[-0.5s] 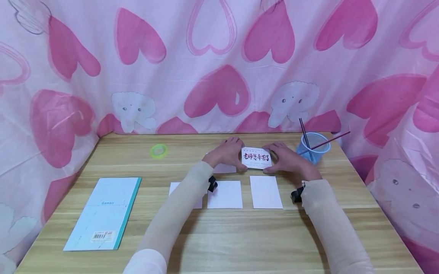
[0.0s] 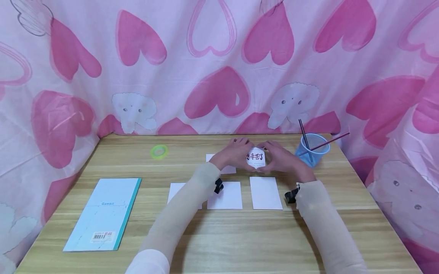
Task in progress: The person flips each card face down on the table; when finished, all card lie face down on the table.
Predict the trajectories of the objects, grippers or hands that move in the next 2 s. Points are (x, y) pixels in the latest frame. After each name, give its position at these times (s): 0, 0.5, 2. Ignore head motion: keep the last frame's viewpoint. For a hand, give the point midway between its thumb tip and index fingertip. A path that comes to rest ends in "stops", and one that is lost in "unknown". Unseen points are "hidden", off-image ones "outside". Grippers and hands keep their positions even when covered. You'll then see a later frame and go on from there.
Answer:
left hand: (256, 160) (259, 153) (246, 162)

